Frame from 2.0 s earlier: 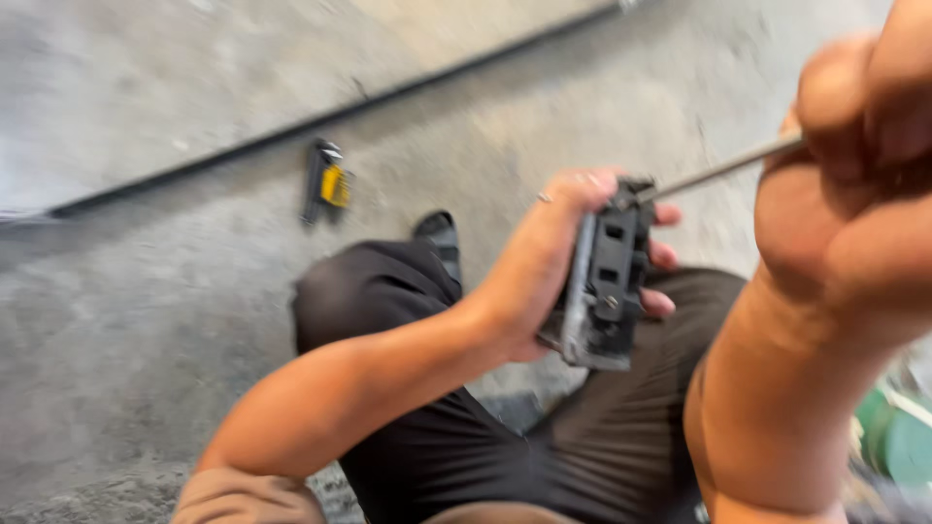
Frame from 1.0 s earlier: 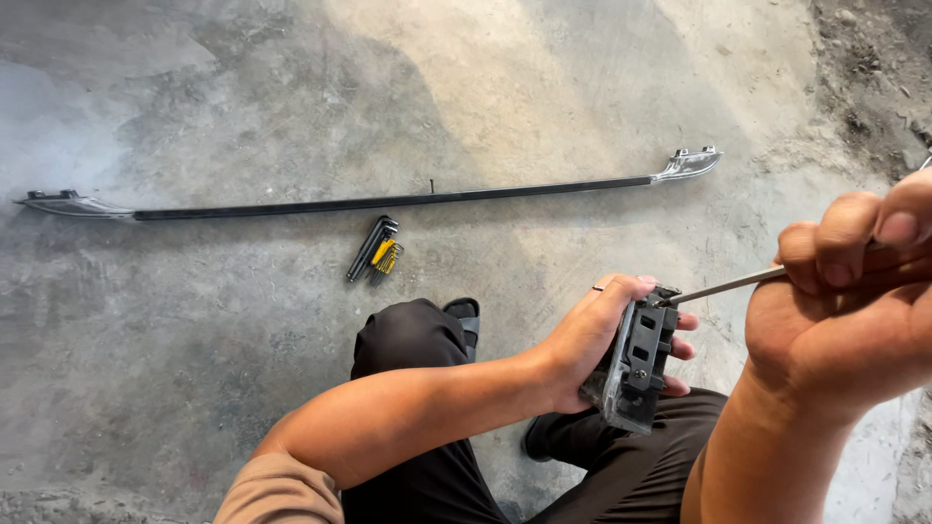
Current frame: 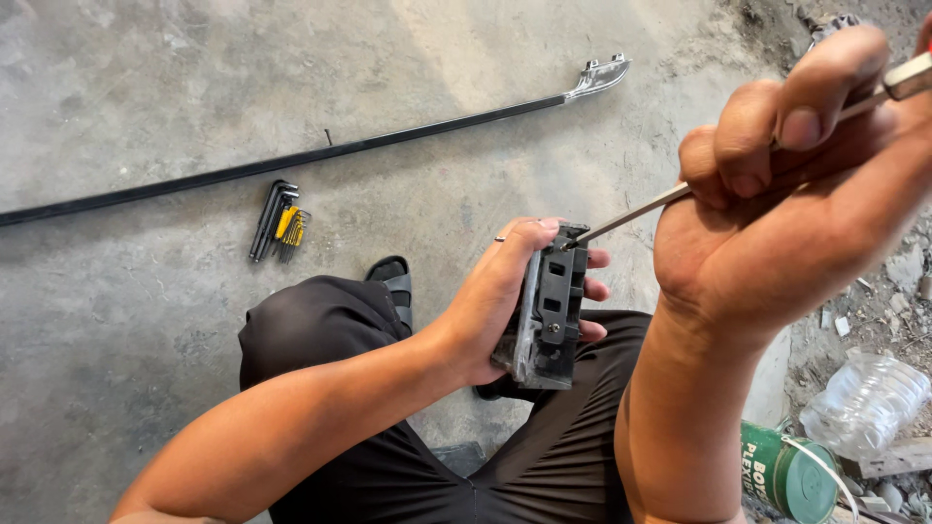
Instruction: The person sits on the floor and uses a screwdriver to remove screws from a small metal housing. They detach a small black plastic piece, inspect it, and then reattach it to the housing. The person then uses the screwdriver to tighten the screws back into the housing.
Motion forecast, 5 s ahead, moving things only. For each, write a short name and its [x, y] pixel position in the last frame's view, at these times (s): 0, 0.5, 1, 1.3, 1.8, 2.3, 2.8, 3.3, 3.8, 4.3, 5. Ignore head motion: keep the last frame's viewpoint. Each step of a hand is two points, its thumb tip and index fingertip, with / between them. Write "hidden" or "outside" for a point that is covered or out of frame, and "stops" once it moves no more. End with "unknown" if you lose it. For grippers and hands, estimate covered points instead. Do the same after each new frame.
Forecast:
black and silver metal housing: [545, 307] [545, 309] [557, 278] [511, 269] [485, 281] [479, 275] [489, 282] [471, 258] [411, 198] [407, 169] [449, 228]
red and black screwdriver: [859, 105] outside hidden hidden hidden hidden hidden hidden [453, 362] [414, 338] [414, 338]
small black slotted plate: [555, 291] [555, 297] [563, 257] [513, 250] [486, 266] [482, 260] [489, 270] [471, 247] [419, 191] [413, 168] [453, 219]
small screw: [564, 245] [577, 236] [592, 225] [517, 208] hidden hidden hidden hidden [408, 133] [401, 110] [442, 163]
small screw: [555, 327] hidden hidden hidden hidden [482, 292] [489, 300] [465, 274] [433, 240] [428, 209] [463, 257]
left hand: [549, 223]/[573, 232] [554, 225]/[597, 250] [542, 193]/[594, 219] [491, 180]/[555, 205] [480, 205]/[518, 195] [475, 207]/[510, 209] [488, 219]/[520, 219] [459, 191]/[486, 191] [391, 132]/[412, 96] [383, 103]/[397, 68] [424, 137]/[461, 142]
right hand: outside/[807, 93] outside/[827, 94] outside outside outside outside outside outside [444, 256]/[435, 266] [509, 52]/[483, 51] [462, 164]/[453, 145]

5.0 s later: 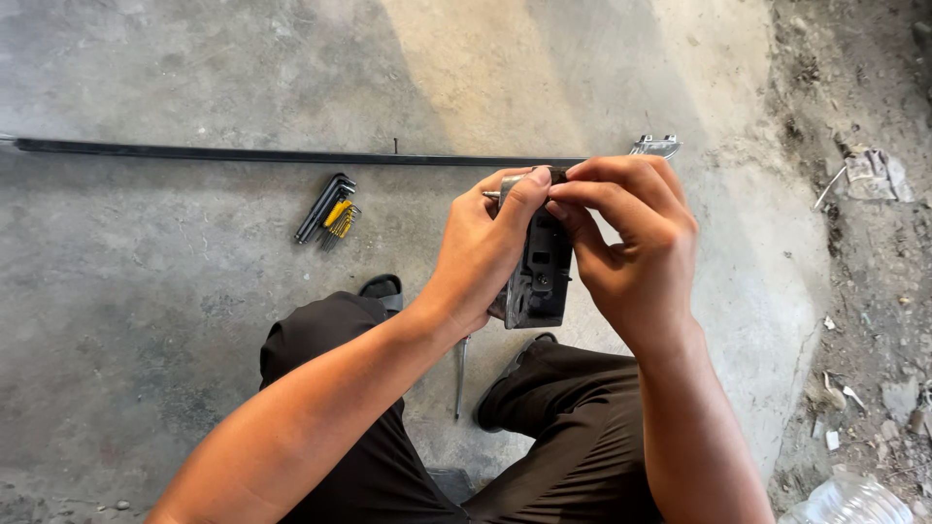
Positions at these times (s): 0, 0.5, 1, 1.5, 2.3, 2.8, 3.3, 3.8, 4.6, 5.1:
black and silver metal housing: [534, 255] [524, 229] [513, 220] [515, 225] [508, 216] [507, 203] stops
small black slotted plate: [540, 247] [531, 219] [521, 205] [528, 201] [521, 201] [520, 190] stops
small screw: [540, 282] [533, 260] [520, 245] [521, 244] [516, 243] hidden hidden hidden hidden hidden
left hand: [540, 173]/[562, 184] [514, 151]/[540, 173] [508, 144]/[531, 151] [521, 198]/[518, 150] [521, 195]/[506, 141] [522, 182]/[505, 133] [521, 182]/[503, 132] stops
right hand: [565, 203]/[567, 186] [577, 244]/[584, 228] [539, 259]/[530, 239] [539, 254]/[532, 237] [541, 256]/[533, 238] [534, 253]/[529, 229] [533, 258]/[527, 230] [537, 260]/[524, 231] stops

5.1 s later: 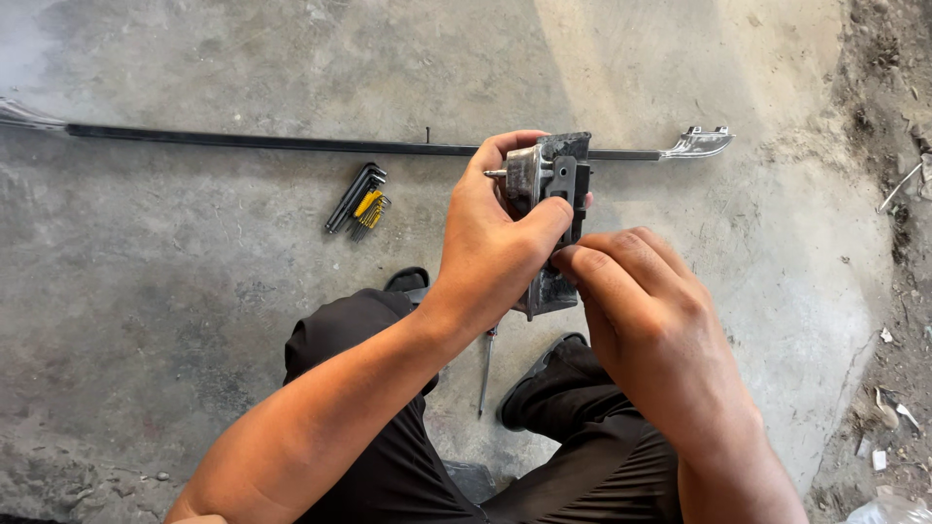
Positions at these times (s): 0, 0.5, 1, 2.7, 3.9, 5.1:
black and silver metal housing: [546, 220] [541, 226] [538, 227] [454, 215] [548, 186] [485, 270]
small black slotted plate: [562, 201] [563, 205] [547, 198] [452, 184] [537, 162] [729, 178]
small screw: hidden [558, 259] [694, 169] hidden hidden hidden
left hand: [560, 199]/[548, 142] [562, 198]/[549, 142] [540, 188]/[538, 112] [428, 155]/[419, 186] [532, 164]/[506, 99] [491, 224]/[479, 224]
right hand: [578, 281]/[566, 255] [587, 278]/[570, 260] [697, 177]/[696, 175] [606, 141]/[602, 142] [555, 178]/[569, 176] [756, 160]/[764, 173]

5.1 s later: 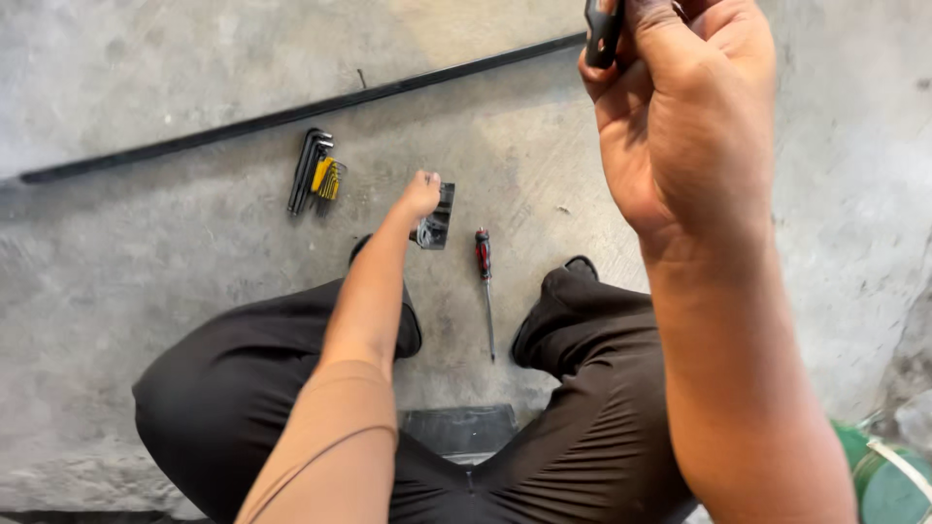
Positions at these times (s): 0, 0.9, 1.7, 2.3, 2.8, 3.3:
black and silver metal housing: [434, 215] [437, 238] stops
small black slotted plate: [603, 26] [467, 38] [444, 67] [445, 60] [456, 114] [428, 47]
left hand: [447, 160]/[438, 162] outside/[469, 1] [444, 60]/[435, 30] [449, 78]/[439, 36] [467, 69]/[466, 57] outside
right hand: outside/[641, 2] [489, 3]/[479, 27] [487, 54]/[489, 34] [459, 50]/[480, 44] [467, 61]/[485, 50] [474, 123]/[459, 101]

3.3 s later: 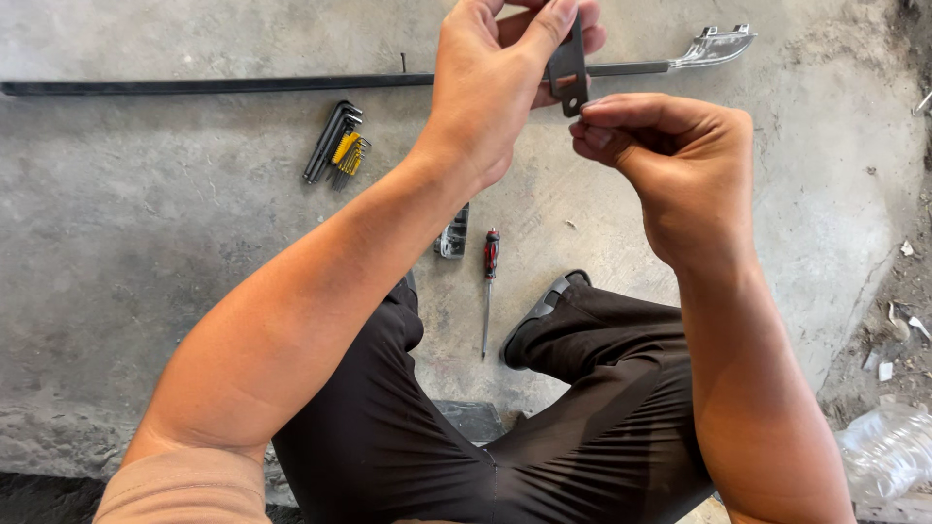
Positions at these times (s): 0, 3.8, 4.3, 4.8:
left hand: [562, 0]/outside [462, 222]/[451, 202] [457, 227]/[444, 210] [506, 211]/[518, 202]

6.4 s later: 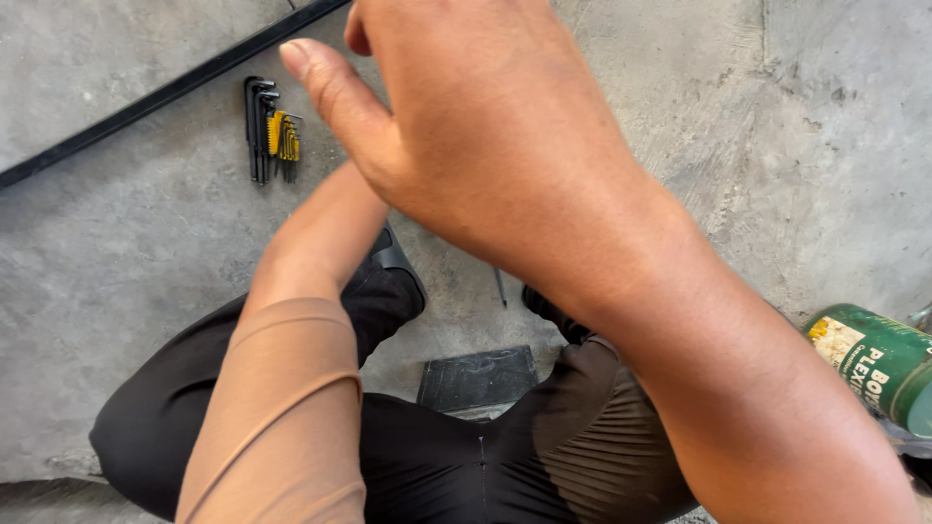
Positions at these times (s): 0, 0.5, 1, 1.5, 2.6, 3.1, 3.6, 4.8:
left hand: [482, 72]/[491, 43] [357, 101]/[345, 76] [347, 99]/[329, 81] [334, 98]/[316, 87] [332, 108]/[323, 102] outside [305, 58]/[293, 48] [340, 73]/[324, 59]
right hand: [277, 58]/[352, 35] [323, 67]/outside [357, 68]/outside [356, 80]/outside [397, 103]/[397, 26] outside/[223, 5] [315, 80]/[322, 81] [294, 124]/[303, 120]

